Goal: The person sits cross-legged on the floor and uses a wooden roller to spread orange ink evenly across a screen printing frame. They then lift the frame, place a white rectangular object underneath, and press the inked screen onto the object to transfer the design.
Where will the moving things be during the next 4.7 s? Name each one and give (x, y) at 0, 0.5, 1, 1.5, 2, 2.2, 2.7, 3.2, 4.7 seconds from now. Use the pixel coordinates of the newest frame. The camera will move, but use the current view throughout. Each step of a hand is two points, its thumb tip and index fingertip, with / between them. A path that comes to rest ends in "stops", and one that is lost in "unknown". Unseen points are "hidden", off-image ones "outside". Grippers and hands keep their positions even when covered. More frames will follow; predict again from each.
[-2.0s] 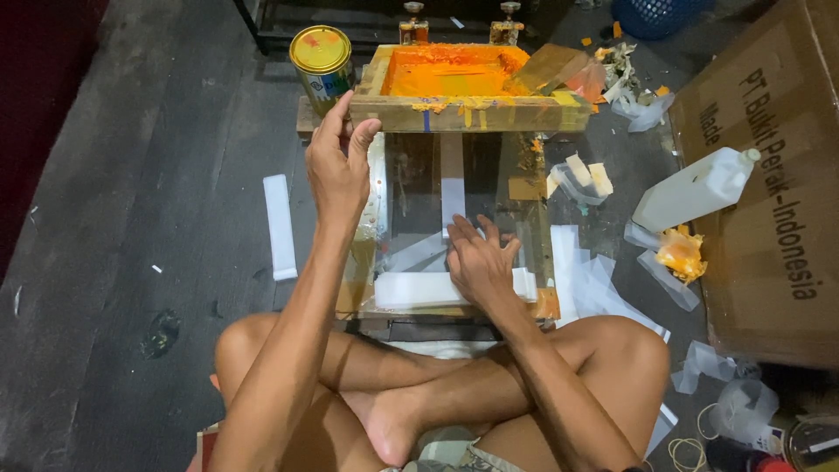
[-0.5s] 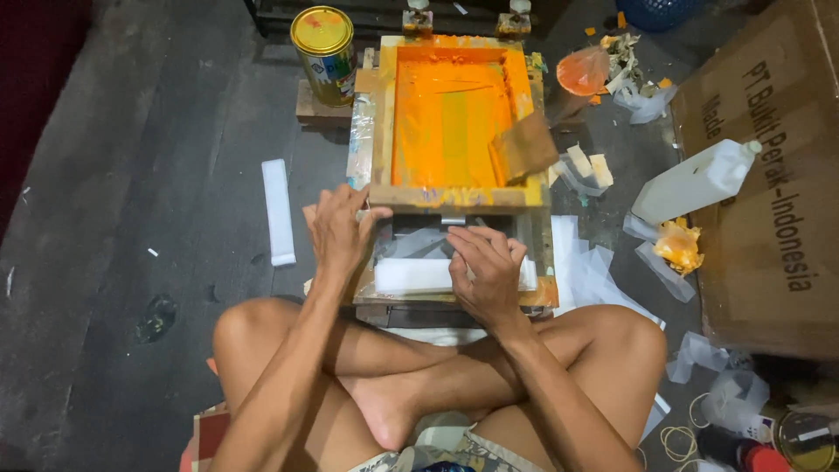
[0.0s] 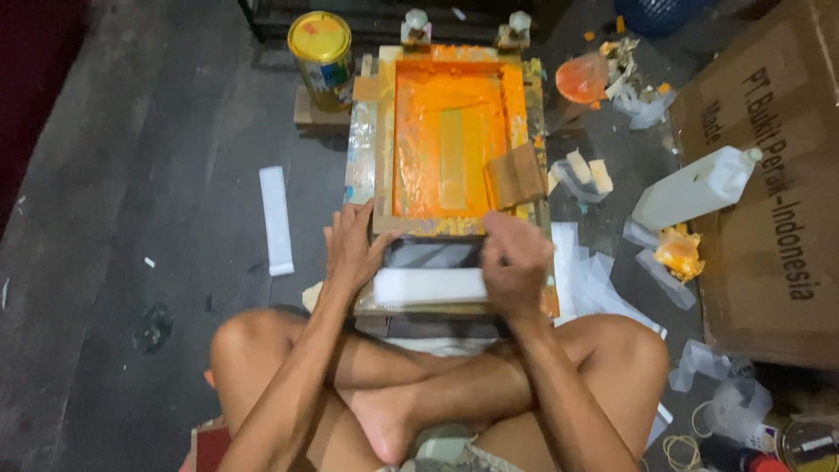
wooden squeegee: (515, 176) (482, 130) (450, 103) (458, 194) (451, 110) (451, 107) (456, 191) (454, 123) (453, 103)
left hand: (401, 229)/(375, 205) (402, 152)/(372, 135) (400, 128)/(383, 100) (392, 138)/(382, 112) (423, 133)/(429, 118) (421, 129)/(429, 118) (421, 206)/(428, 197) (422, 141)/(430, 133) (418, 126)/(429, 119)
right hand: (490, 235)/(483, 224) (490, 149)/(493, 137) (458, 126)/(454, 112) (472, 214)/(458, 202) (463, 128)/(453, 115) (460, 127)/(458, 113) (462, 209)/(463, 199) (465, 137)/(460, 129) (470, 119)/(461, 116)

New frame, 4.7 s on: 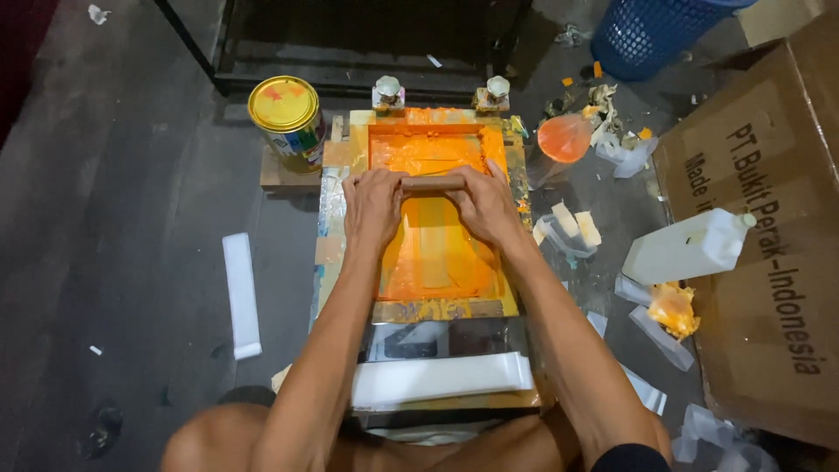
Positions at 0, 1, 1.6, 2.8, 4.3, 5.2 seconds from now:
wooden squeegee: (433, 184) (440, 275) (432, 265) (432, 238) (436, 274) (430, 189)
left hand: (397, 190)/(408, 182) (443, 302)/(431, 304) (496, 343)/(488, 315) (395, 243)/(404, 235) (399, 279)/(404, 275) (394, 195)/(403, 188)
right hand: (452, 185)/(443, 183) (452, 278)/(449, 273) (447, 292)/(452, 267) (455, 239)/(447, 235) (455, 276)/(449, 269) (457, 197)/(444, 190)

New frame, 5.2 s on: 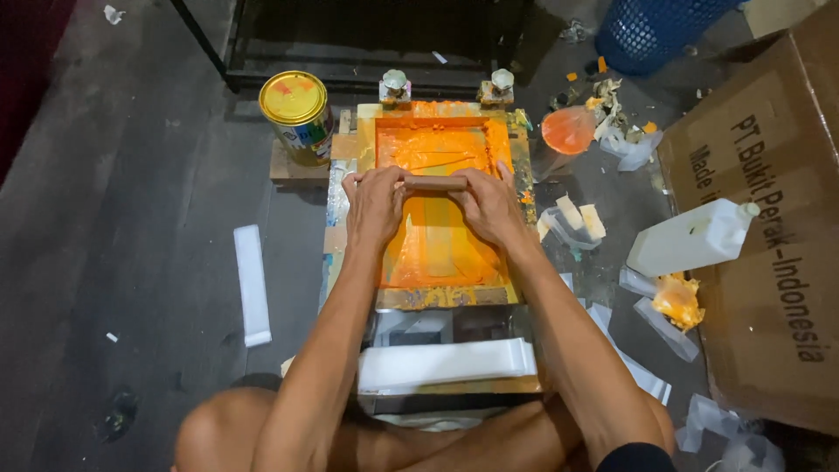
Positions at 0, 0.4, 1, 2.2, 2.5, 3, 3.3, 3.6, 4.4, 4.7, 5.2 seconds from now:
wooden squeegee: (435, 184) (442, 269) (437, 202) (443, 238) (435, 173) (440, 234) (445, 272) (442, 240) (441, 237) (446, 269) (438, 188)
left hand: (400, 189)/(409, 182) (407, 275)/(411, 269) (402, 208)/(411, 201) (409, 245)/(412, 240) (402, 182)/(410, 176) (406, 242)/(407, 238) (409, 281)/(412, 278) (407, 246)/(413, 241) (404, 244)/(410, 241) (408, 276)/(412, 275) (403, 195)/(412, 191)
right hand: (462, 191)/(449, 184) (460, 271)/(455, 266) (461, 208)/(450, 204) (461, 245)/(453, 242) (458, 180)/(448, 173) (457, 236)/(451, 236) (463, 276)/(458, 271) (460, 247)/(454, 242) (459, 242)/(454, 240) (464, 274)/(460, 271) (462, 194)/(453, 190)

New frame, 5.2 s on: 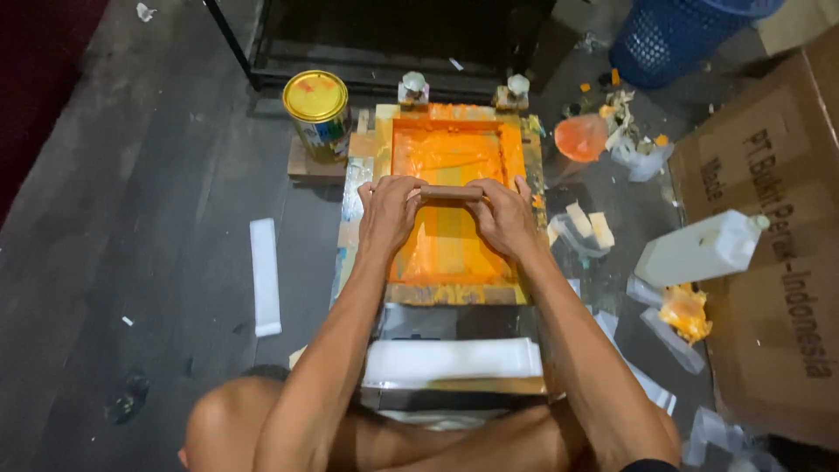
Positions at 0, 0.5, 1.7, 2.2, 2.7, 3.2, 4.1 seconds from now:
wooden squeegee: (451, 193) (449, 227) (450, 193) (454, 269) (504, 244) (522, 250) (527, 230)
left hand: (417, 198)/(426, 195) (414, 232)/(419, 229) (416, 199)/(423, 198) (418, 275)/(420, 273) (422, 247)/(395, 214) (403, 251)/(377, 217) (396, 290)/(359, 232)
right hand: (474, 200)/(465, 195) (470, 232)/(463, 230) (471, 199)/(466, 198) (475, 274)/(470, 267) (504, 258)/(513, 266) (515, 262)/(533, 281) (508, 319)/(505, 316)

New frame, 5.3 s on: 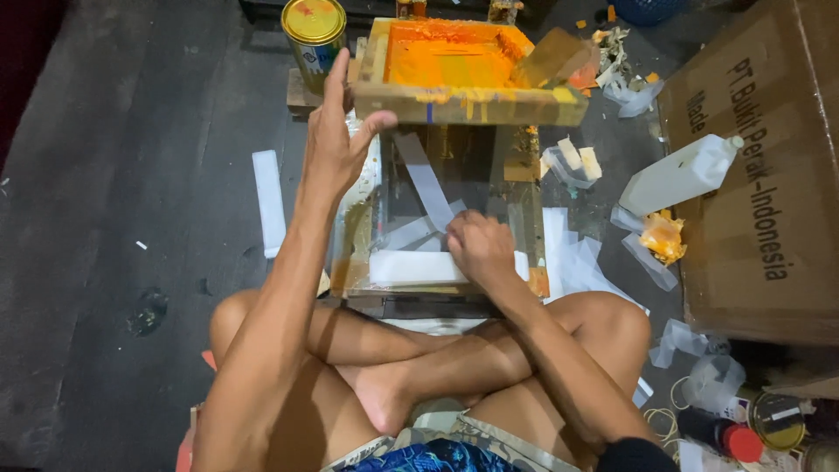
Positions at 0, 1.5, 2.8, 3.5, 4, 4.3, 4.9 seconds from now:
wooden screen printing frame with orange ink: (455, 71) (446, 127) stops
translucent white strip: (425, 181) (243, 129) (283, 195) (281, 195) (269, 196) stops
left hand: (396, 116)/(343, 50) (254, 161)/(262, 168) (288, 210)/(282, 208) (288, 212)/(277, 208) (277, 194)/(271, 180) (393, 248)/(396, 228) (421, 288)/(429, 259)
right hand: (456, 235)/(452, 234) (269, 191)/(296, 152) (300, 221)/(296, 216) (299, 222)/(296, 217) (302, 201)/(299, 195) (422, 234)/(416, 224) (472, 285)/(463, 253)

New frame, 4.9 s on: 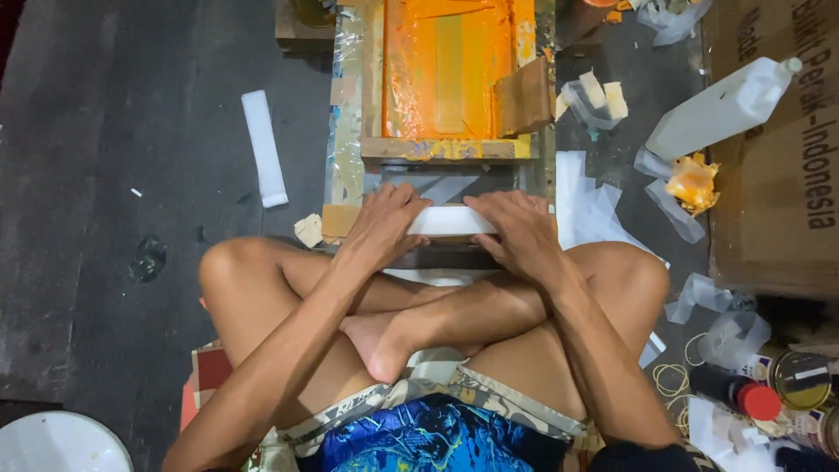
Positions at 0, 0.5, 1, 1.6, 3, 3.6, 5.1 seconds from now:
wooden screen printing frame with orange ink: (450, 63) (450, 63) (450, 63) (450, 63) (450, 63) (450, 63) outside
translucent white strip: hidden hidden hidden hidden (473, 209) (469, 187) (443, 119)
left hand: (422, 240)/(431, 209) (421, 239)/(424, 211) (428, 224)/(430, 204) (425, 205)/(420, 210) (437, 233)/(445, 204) (415, 181)/(418, 178) (366, 54)/(337, 29)
right hand: (477, 236)/(466, 201) (479, 244)/(468, 205) (469, 230)/(468, 206) (468, 232)/(470, 203) (505, 210)/(510, 207) (546, 184)/(542, 175) (446, 193)/(452, 168)

